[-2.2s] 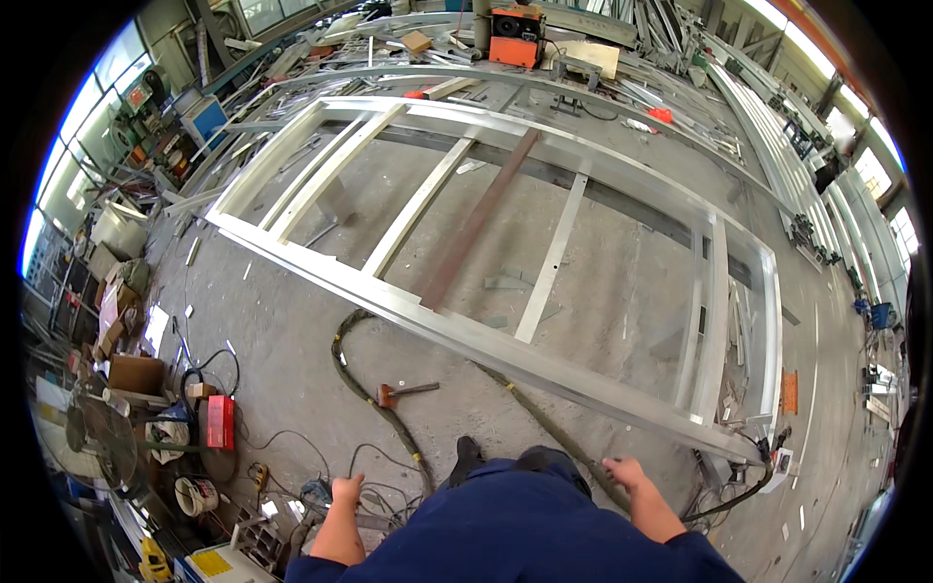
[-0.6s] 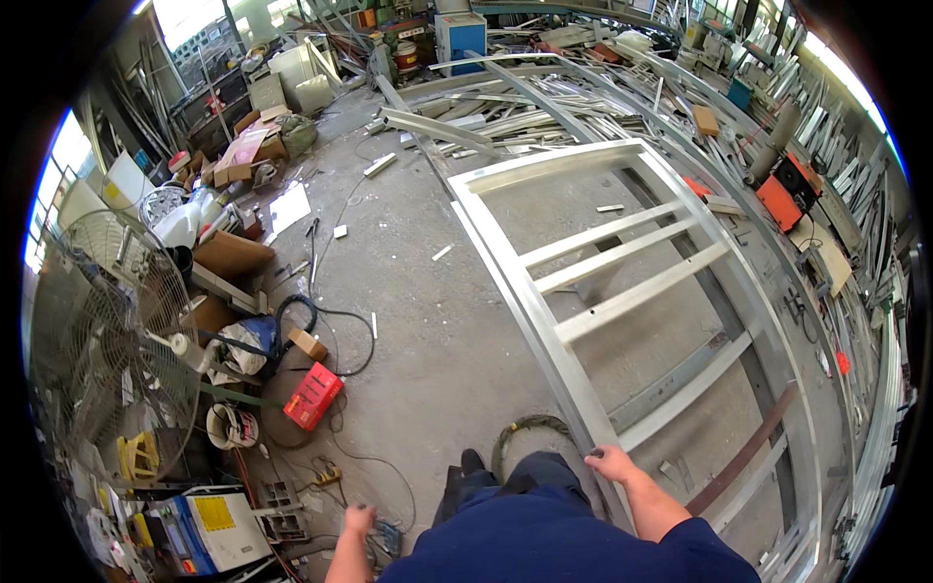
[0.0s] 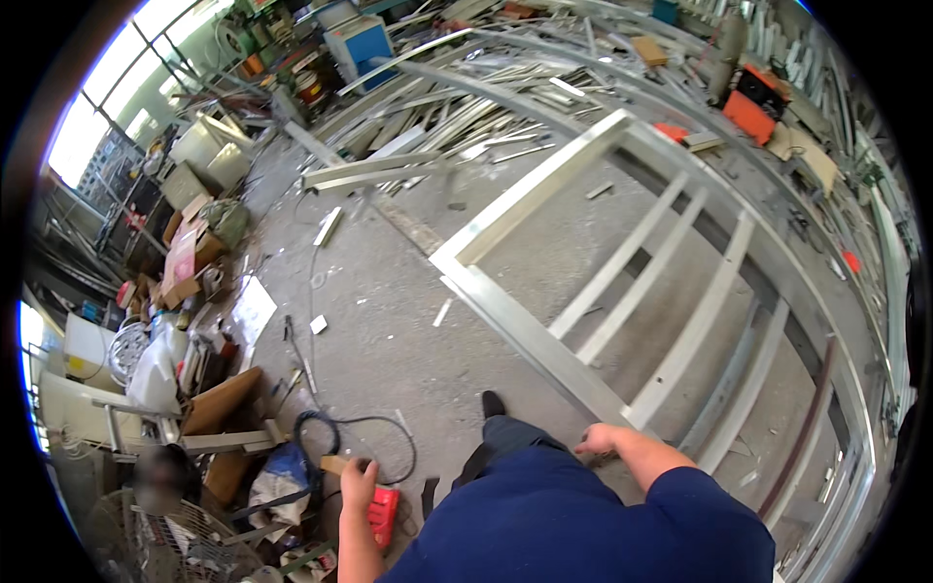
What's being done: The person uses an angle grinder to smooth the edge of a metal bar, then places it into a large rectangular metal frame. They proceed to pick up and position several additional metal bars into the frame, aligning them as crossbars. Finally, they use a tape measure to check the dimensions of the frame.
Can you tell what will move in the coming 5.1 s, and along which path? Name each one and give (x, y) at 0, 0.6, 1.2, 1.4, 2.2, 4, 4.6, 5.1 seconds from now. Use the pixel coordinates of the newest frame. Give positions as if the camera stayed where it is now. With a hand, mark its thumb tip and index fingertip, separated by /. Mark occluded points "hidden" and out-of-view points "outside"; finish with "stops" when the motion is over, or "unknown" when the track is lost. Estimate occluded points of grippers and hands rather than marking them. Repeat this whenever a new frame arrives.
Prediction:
shiny aluminium tube: (385, 176) (385, 176) (387, 177) (399, 177) (582, 191) (674, 267) (649, 293) (667, 275)
left hand: (374, 465)/(370, 464) (340, 223)/(332, 217) (342, 202)/(336, 196) (358, 203)/(354, 207) (501, 247)/(498, 240) (617, 362)/(594, 338) (604, 377)/(584, 341) (580, 405)/(576, 356)
right hand: (574, 452)/(583, 446) (542, 382)/(546, 391) (446, 421)/(444, 435) (426, 398)/(431, 417) (547, 449)/(547, 453) (658, 450)/(662, 452) (643, 388)/(662, 395) (659, 400)/(678, 400)

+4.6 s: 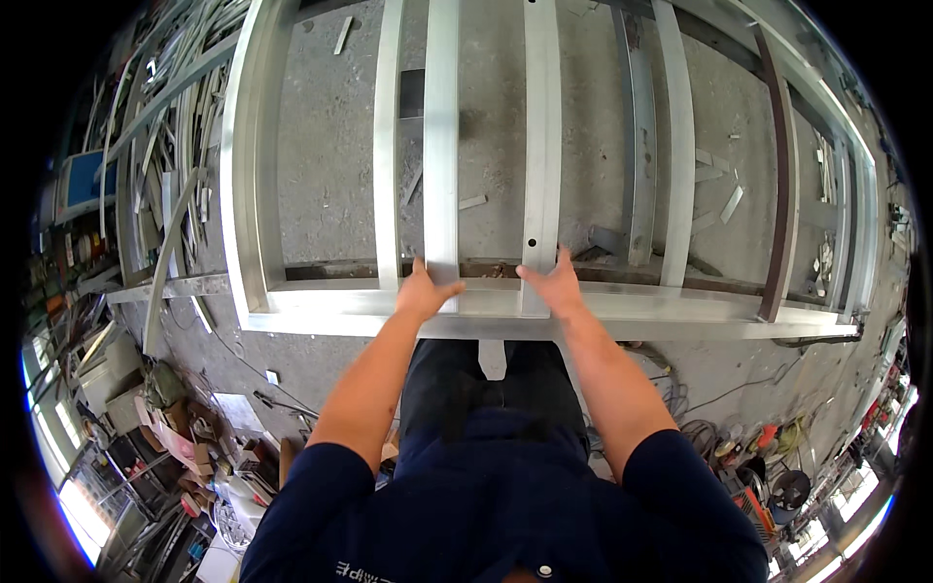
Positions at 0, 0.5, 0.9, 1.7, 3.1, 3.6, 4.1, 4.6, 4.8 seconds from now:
shiny aluminium tube: (442, 138) (447, 99) (450, 92) (455, 80) (451, 90) stops
aluminium tube with drilled holes: (542, 138) (564, 93) (680, 129) (698, 126) (684, 128) stops
left hand: (463, 292)/(415, 261) (464, 338)/(419, 287) unknown
right hand: (521, 269)/(557, 243) (550, 274)/(580, 246) (642, 288)/(670, 266) (673, 276)/(700, 255) (522, 445)/(548, 444) (430, 451)/(445, 446) (368, 457)/(369, 457) (267, 447)/(280, 446) (264, 460)/(274, 461)

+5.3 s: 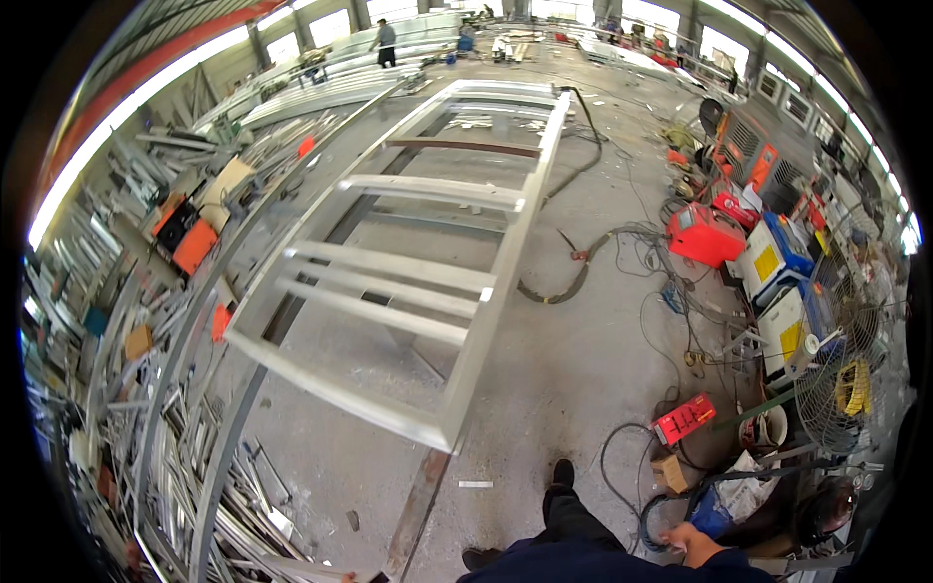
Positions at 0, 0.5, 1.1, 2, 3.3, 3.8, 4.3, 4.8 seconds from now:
plain aluminium tube: (299, 570) (241, 377) (455, 149) (506, 104) (500, 102) (492, 113) (490, 115) (486, 119)
left hand: (349, 572)/(354, 567) (352, 407)/(342, 412) (514, 163)/(506, 165) (540, 101)/(543, 106) (536, 97)/(536, 100) (538, 109)/(533, 119) (539, 113)/(535, 122) (536, 118)/(532, 128)
right hand: (656, 534)/(658, 539) (661, 398)/(661, 400) (700, 309)/(700, 313) (666, 154)/(667, 157) (629, 107)/(629, 111) (622, 104)/(622, 108) (627, 106)/(627, 110) (617, 107)/(616, 111)

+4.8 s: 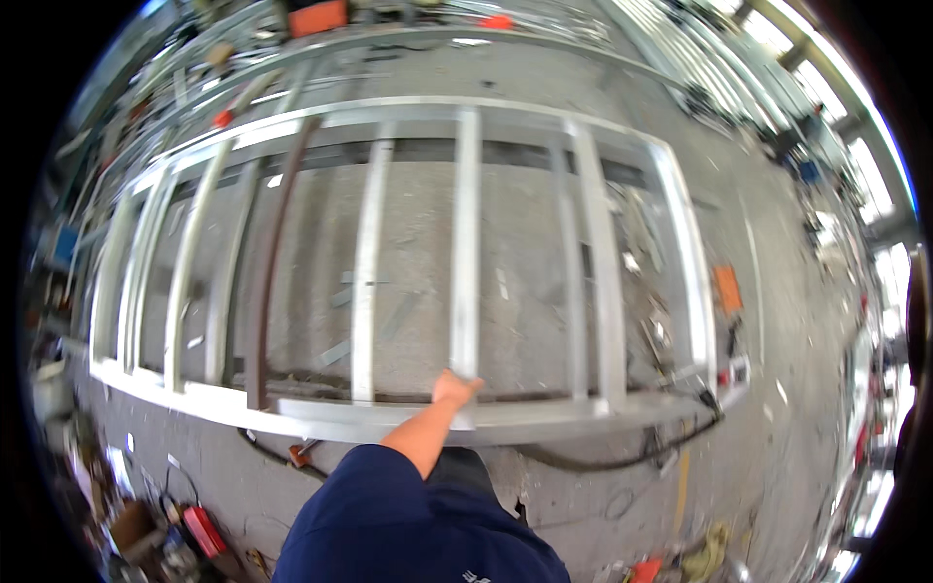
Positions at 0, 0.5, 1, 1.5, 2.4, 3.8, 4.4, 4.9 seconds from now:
left hand: (480, 382)/(451, 375) (485, 378)/(454, 373) (475, 375)/(446, 366) (388, 479)/(364, 471) (390, 536)/(381, 533) (378, 519)/(378, 523) (380, 513)/(377, 520) (377, 510)/(372, 514)
right hand: (578, 580)/(575, 572) (595, 551)/(592, 547) (589, 567)/(587, 564) (606, 538)/(602, 536) (597, 510)/(595, 511) (567, 425)/(569, 425) (581, 457)/(585, 455) (573, 471)/(577, 471)

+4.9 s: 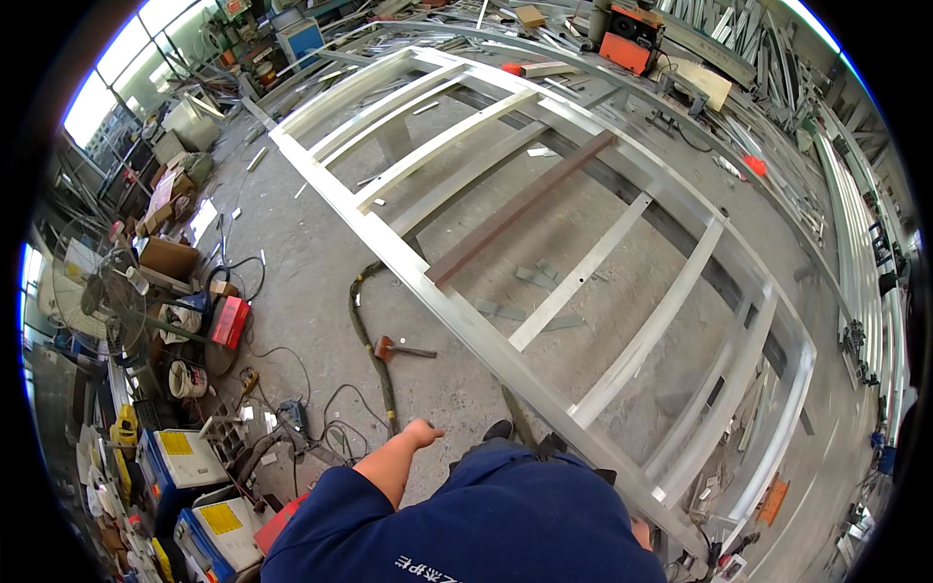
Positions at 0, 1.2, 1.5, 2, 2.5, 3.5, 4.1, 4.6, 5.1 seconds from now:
left hand: (445, 434)/(431, 434) (447, 430)/(437, 433) (443, 426)/(434, 426) (453, 425)/(444, 425) (493, 426)/(482, 418) (462, 399)/(455, 401) (458, 420)/(450, 416) (439, 486)/(429, 483) (421, 452)/(407, 452)
right hand: (625, 515)/(623, 518) (617, 526)/(614, 528) (609, 532)/(605, 534) (622, 521)/(618, 523) (635, 513)/(629, 517) (612, 532)/(609, 535) (612, 542)/(606, 546) (623, 529)/(619, 533) (625, 531)/(620, 534)

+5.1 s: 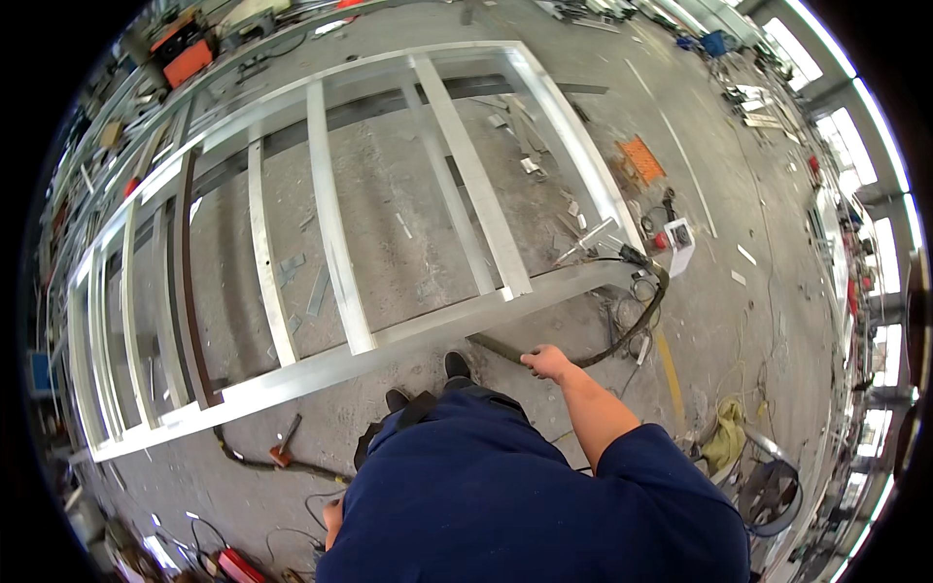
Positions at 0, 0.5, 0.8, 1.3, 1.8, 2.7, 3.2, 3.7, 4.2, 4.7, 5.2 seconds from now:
red tape measure: (659, 240) (659, 240) (659, 240) (659, 240) (659, 240) (665, 248) (665, 239) (609, 314) (479, 475) (358, 487) (344, 488)
left hand: (344, 493)/(342, 501) (324, 457)/(323, 459) (345, 447)/(344, 450) (434, 435)/(424, 436) (482, 321)/(471, 323) (610, 409)/(599, 421) (619, 380)/(604, 390) (591, 389)/(567, 386) (497, 468)/(462, 461) (372, 484)/(359, 468) (345, 471)/(349, 473)
right hand: (522, 358)/(527, 361) (558, 424)/(563, 421) (583, 426)/(584, 427) (645, 400)/(641, 403) (678, 362)/(677, 363) (663, 260)/(668, 244) (659, 245)/(662, 239) (618, 334)/(598, 305) (477, 467)/(471, 458) (348, 466)/(357, 454) (514, 343)/(522, 347)

